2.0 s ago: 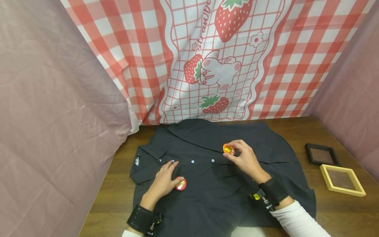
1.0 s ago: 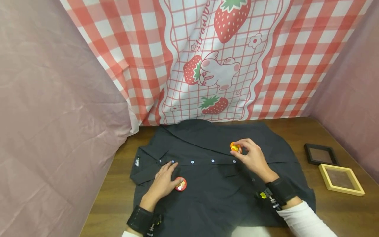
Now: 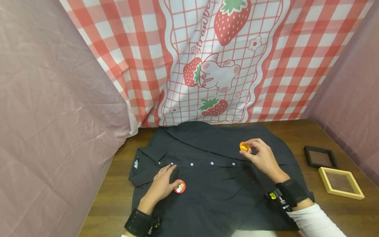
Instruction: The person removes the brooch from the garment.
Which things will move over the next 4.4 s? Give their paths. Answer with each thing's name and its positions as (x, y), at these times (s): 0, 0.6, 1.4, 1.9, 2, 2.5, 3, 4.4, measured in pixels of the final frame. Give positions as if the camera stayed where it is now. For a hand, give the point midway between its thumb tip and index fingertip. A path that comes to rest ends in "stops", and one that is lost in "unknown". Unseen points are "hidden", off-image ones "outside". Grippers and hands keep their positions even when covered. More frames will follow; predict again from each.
round orange brooch: (245, 147) (252, 147) (266, 144) (275, 143) (276, 143) (279, 143) (285, 144) (301, 142)
right hand: (245, 149) (251, 148) (265, 144) (274, 143) (275, 143) (279, 143) (285, 143) (300, 141)

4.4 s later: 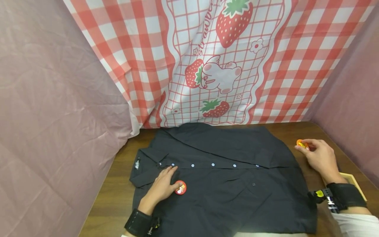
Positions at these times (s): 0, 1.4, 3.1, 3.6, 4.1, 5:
round orange brooch: (303, 144) (315, 149) (316, 158) hidden hidden (317, 158)
right hand: (301, 143) (314, 148) (318, 158) unknown

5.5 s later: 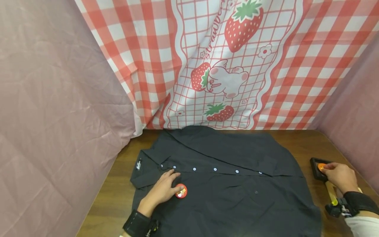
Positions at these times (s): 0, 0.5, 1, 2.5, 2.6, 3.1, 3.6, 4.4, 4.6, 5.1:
right hand: (328, 168) (328, 163) (328, 160) (321, 151) (320, 151) (318, 150) (316, 149) (310, 147) (309, 147) (305, 148)

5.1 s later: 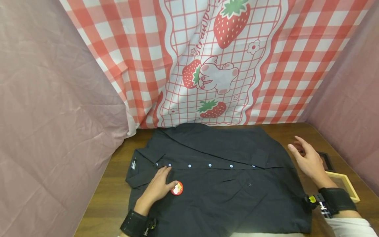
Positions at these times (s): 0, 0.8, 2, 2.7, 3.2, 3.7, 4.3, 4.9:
right hand: (295, 140) (291, 141) (283, 144) (276, 145) (273, 147) (267, 148) (261, 148) (259, 147)

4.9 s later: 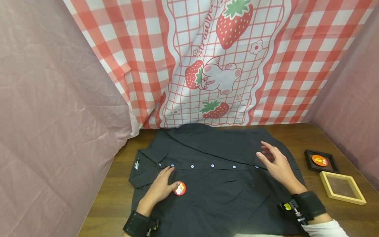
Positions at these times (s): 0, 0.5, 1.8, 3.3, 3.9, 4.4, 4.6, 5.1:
right hand: (261, 148) (256, 148) (249, 149) (239, 152) (236, 154) (234, 156) (233, 156) (227, 156)

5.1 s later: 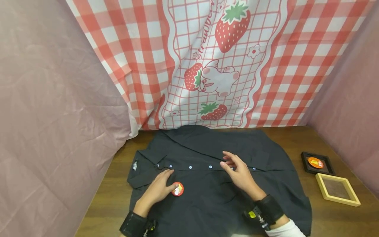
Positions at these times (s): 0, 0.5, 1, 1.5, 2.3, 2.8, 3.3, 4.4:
right hand: (225, 157) (222, 158) (219, 160) (215, 164) (210, 167) (207, 169) (204, 170) (193, 176)

